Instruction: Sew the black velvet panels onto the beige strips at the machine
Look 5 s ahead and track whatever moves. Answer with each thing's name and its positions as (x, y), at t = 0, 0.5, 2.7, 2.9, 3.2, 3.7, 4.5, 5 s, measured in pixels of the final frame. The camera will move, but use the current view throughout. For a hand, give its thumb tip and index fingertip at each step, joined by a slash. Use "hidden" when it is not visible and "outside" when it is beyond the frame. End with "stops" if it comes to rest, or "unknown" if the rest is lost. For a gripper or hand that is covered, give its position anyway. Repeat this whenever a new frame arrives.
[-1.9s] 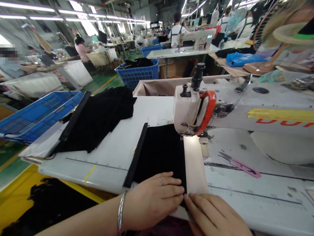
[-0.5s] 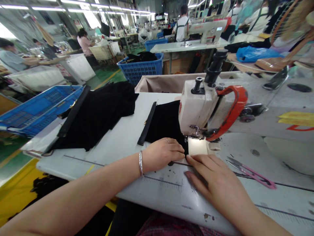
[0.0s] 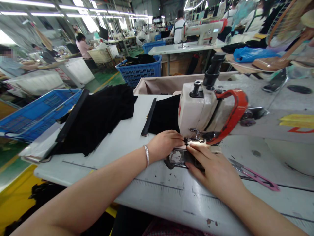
beige strip: hidden hidden hidden outside (192, 220) (189, 204) (185, 182) (187, 187)
black velvet zipper panel: hidden hidden hidden hidden hidden hidden (91, 120) (87, 130)
left hand: (179, 144)/(185, 145) (177, 142)/(185, 143) outside/(223, 205) outside/(224, 206) outside/(172, 195) (186, 164)/(191, 154) (106, 118)/(99, 110) (98, 120)/(103, 109)

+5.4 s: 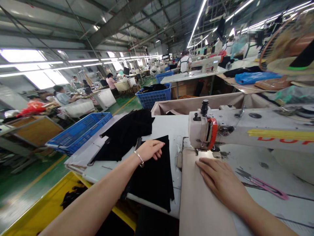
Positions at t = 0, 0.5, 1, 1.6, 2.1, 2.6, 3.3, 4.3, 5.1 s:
beige strip: (204, 197) (204, 200) (205, 205) (218, 208) (220, 210) (220, 210) (214, 186) (218, 206) (215, 187)
black velvet zipper panel: (153, 174) (151, 173) (163, 183) (180, 200) (182, 201) (181, 199) (179, 195) (178, 198) (180, 175)
black velvet zipper panel: hidden hidden (149, 155) (149, 155) (149, 155) (149, 155) (147, 164) (126, 138) (126, 138)
left hand: (162, 146)/(165, 145) (157, 140)/(154, 136) unknown
right hand: (204, 175)/(197, 164) (204, 174)/(198, 164) (203, 173)/(198, 162) (202, 174)/(198, 160) (202, 174)/(199, 160) (202, 173)/(199, 159) (205, 200)/(200, 179) outside unknown

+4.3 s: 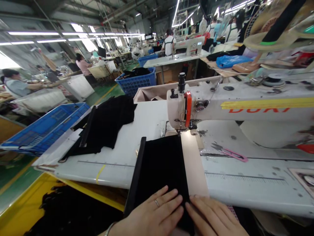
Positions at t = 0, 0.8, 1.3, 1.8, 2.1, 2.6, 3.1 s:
beige strip: (194, 177) (192, 161) (189, 150) (188, 142) (188, 139) (187, 135) (187, 134)
black velvet zipper panel: (159, 177) (162, 157) (161, 143) (161, 134) (160, 128) (159, 120) (159, 115)
left hand: (170, 221)/(183, 211) (181, 177)/(186, 165) (176, 174)/(182, 172) (173, 167)/(182, 164) (174, 156)/(180, 155) (174, 142)/(179, 142) (174, 135)/(180, 136)

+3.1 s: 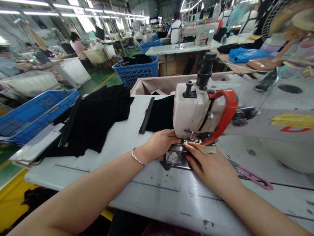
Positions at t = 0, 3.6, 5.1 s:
beige strip: hidden (192, 216) (183, 189)
left hand: (176, 141)/(183, 144) (184, 180)/(193, 165) (92, 122)/(95, 115)
right hand: (191, 157)/(186, 145) outside/(209, 223) (190, 169)/(185, 155)

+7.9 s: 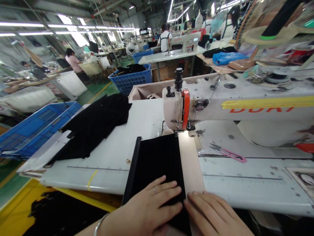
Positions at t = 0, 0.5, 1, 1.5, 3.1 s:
black velvet zipper panel: (157, 174) (158, 165) (156, 150) (157, 137) (156, 117)
beige strip: (191, 172) (192, 168) (189, 155) (186, 144) (185, 136)
left hand: (172, 231)/(186, 211) (178, 183)/(186, 166) (173, 193)/(182, 188) (172, 169)/(179, 167) (170, 134)/(176, 136)

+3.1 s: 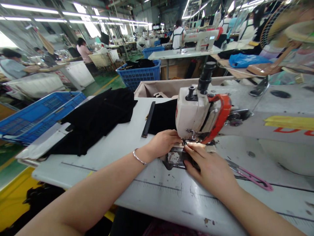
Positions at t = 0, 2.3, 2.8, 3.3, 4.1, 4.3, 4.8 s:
beige strip: hidden hidden hidden (181, 211) (187, 200) (188, 192) (184, 182)
black velvet zipper panel: hidden hidden hidden hidden (80, 130) (80, 130) (88, 125)

